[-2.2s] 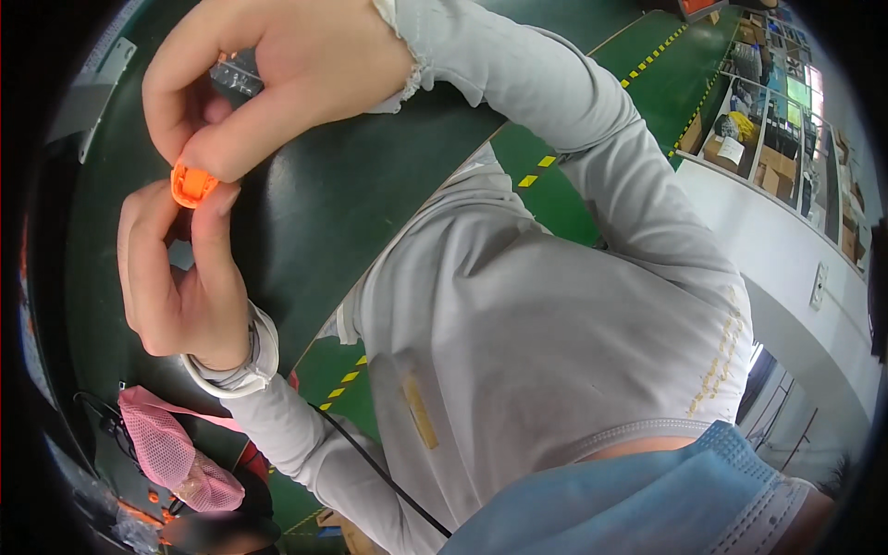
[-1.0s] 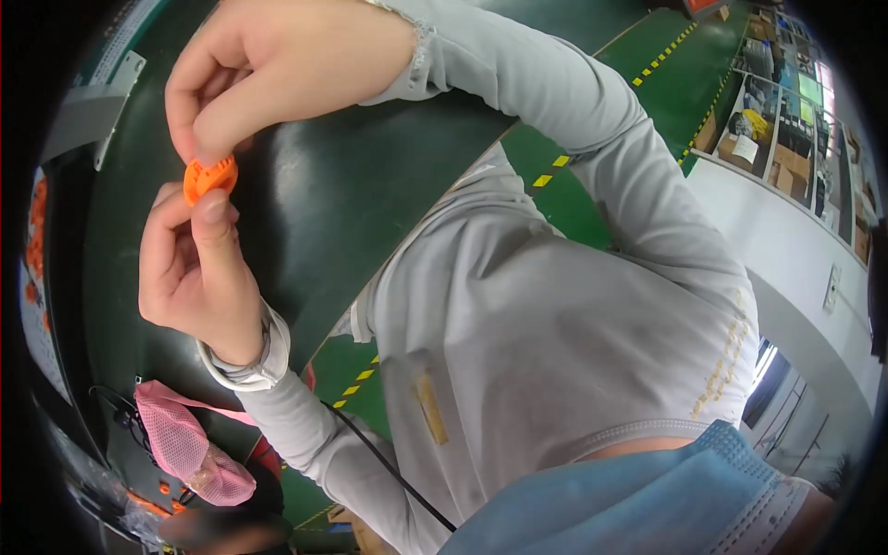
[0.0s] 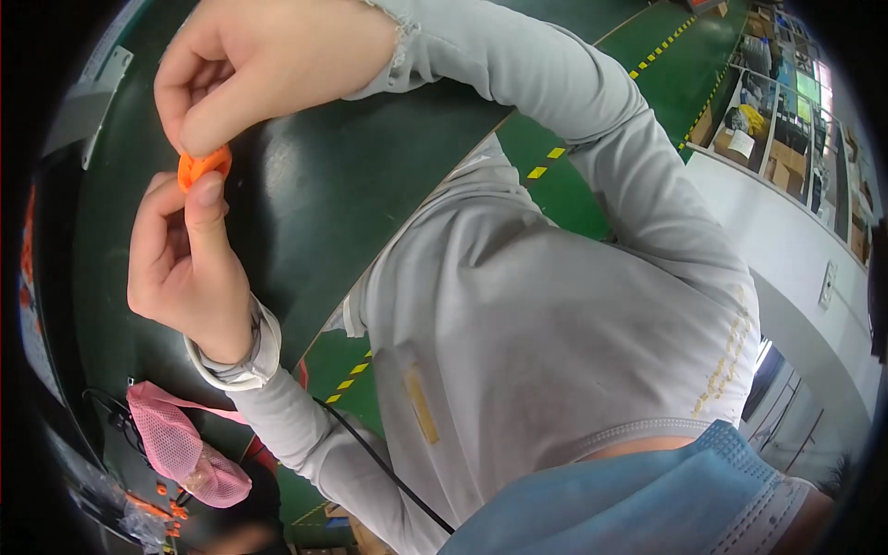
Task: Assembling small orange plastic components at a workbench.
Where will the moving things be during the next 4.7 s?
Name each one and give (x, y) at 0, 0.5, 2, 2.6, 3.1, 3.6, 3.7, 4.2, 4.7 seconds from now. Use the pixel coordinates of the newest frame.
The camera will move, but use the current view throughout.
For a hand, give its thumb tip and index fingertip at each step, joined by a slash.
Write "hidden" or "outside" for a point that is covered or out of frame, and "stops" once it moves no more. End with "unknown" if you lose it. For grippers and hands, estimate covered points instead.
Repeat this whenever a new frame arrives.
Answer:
orange plastic ring housing: hidden hidden hidden hidden (163, 121) (126, 178) (138, 202) (135, 165) (64, 226)
right hand: (187, 160)/(197, 151) (180, 151)/(195, 143) (202, 124)/(143, 120) unknown

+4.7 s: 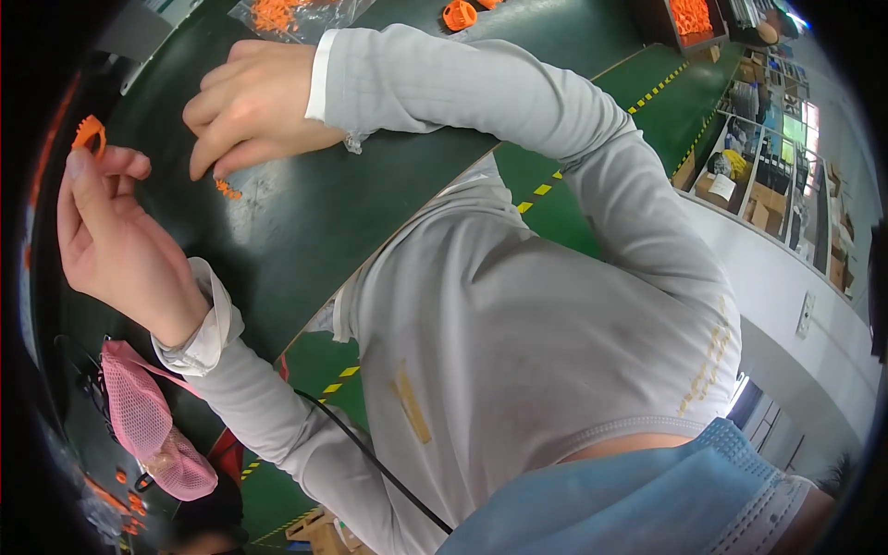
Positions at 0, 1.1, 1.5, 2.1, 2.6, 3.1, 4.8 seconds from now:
orange plastic ring housing: (90, 137) (195, 112) (198, 93) (212, 104) (225, 103) (230, 99) (230, 126)
left hand: (82, 157)/(105, 138) (173, 129)/(192, 86) (200, 107)/(186, 77) (231, 104)/(207, 91) (238, 106)/(213, 92) (247, 103)/(220, 92) (206, 126)/(215, 120)
right hand: (225, 175)/(207, 175) (213, 54)/(206, 44) (227, 48)/(231, 30) (229, 86)/(227, 61) (235, 79)/(231, 60) (247, 71)/(246, 62) (252, 98)/(247, 82)

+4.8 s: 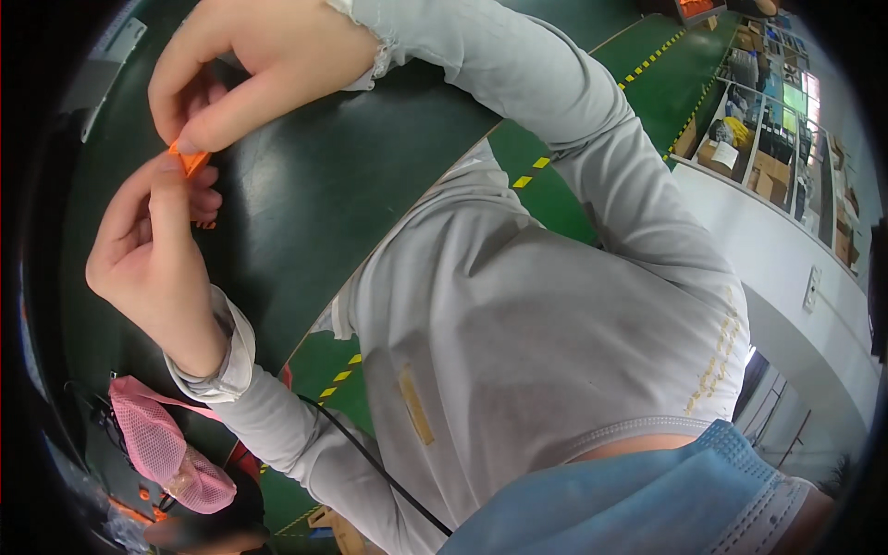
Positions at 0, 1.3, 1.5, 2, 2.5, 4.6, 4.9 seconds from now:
orange plastic ring housing: (189, 157) (195, 162) (169, 149) (176, 152) (179, 155) (149, 187) (139, 177)
left hand: (167, 158)/(178, 148) (183, 159)/(185, 151) (155, 167)/(157, 152) (157, 173)/(157, 165) (165, 171)/(164, 169) (134, 194)/(116, 206) (142, 209)/(101, 205)
right hand: (197, 133)/(195, 111) (204, 135)/(208, 109) (201, 146)/(190, 116) (204, 157)/(175, 124) (216, 150)/(189, 124) (169, 180)/(136, 181) (173, 172)/(125, 167)

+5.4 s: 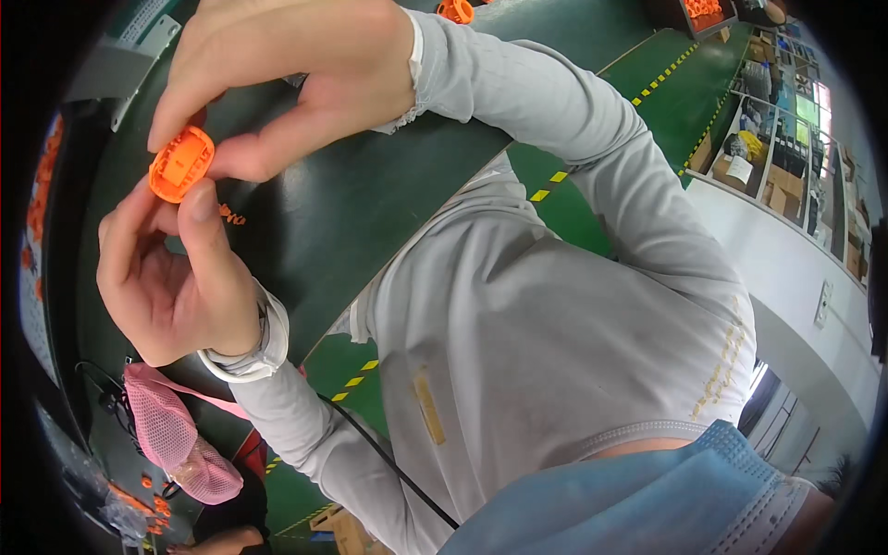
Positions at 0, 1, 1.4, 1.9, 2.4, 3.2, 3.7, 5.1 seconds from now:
orange plastic ring housing: (180, 164) (184, 196) (193, 192) (212, 171) (221, 166) (220, 200) (153, 161) hidden
left hand: (190, 175)/(138, 175) (170, 207)/(137, 209) (177, 206)/(146, 208) (205, 183)/(170, 178) (220, 176)/(182, 171) (243, 200)/(176, 194) (149, 175)/(128, 174) (200, 134)/(125, 122)
right hand: (209, 159)/(167, 147) (192, 169)/(176, 169) (195, 163)/(186, 168) (209, 147)/(215, 155) (214, 144)/(221, 147) (240, 176)/(241, 140) (199, 146)/(193, 125) (197, 133)/(171, 101)

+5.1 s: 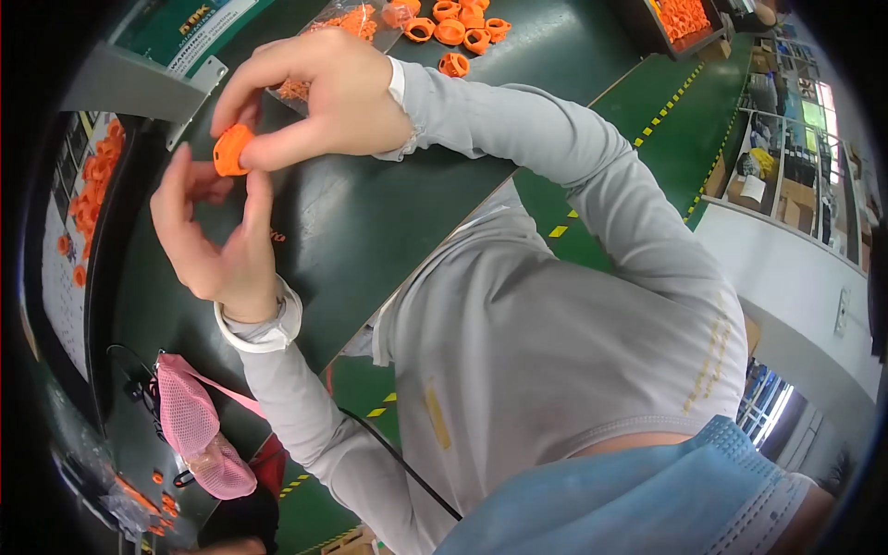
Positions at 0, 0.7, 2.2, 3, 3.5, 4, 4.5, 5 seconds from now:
orange plastic ring housing: (233, 150) (203, 154) (143, 179) (240, 171) (243, 172) (235, 172) (241, 172) (246, 170)
clear bag of small orange parts: (337, 31) (337, 31) (337, 31) (337, 31) (337, 31) (328, 61) (327, 60) (317, 60)
left hand: (252, 162)/(193, 143) (190, 173)/(188, 147) (136, 194)/(144, 174) (225, 182)/(237, 145) (225, 177)/(238, 155) (219, 179)/(225, 155) (226, 177)/(233, 156) (233, 174)/(240, 155)
right hand: (253, 161)/(230, 133) (232, 159)/(216, 130) (279, 223)/(264, 225) (244, 143)/(230, 144) (283, 71)/(257, 66) (345, 8)/outside (362, 8)/outside (348, 55)/(324, 9)

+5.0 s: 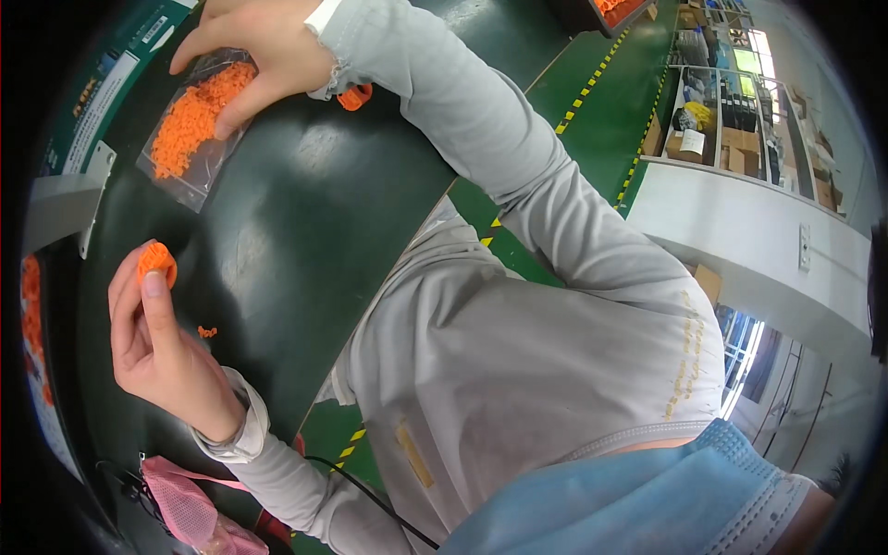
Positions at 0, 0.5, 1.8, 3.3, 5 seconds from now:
orange plastic ring housing: (157, 265) (161, 265) (115, 283) (129, 292) (175, 264)
left hand: (145, 274)/(147, 249) (148, 274)/(151, 252) (113, 284)/(108, 274) (106, 304)/(116, 260) (193, 254)/(162, 247)
right hand: (234, 103)/(201, 55) (247, 120)/(181, 55) (240, 224)/(237, 211) (127, 211)/(124, 200) (178, 261)/(168, 243)

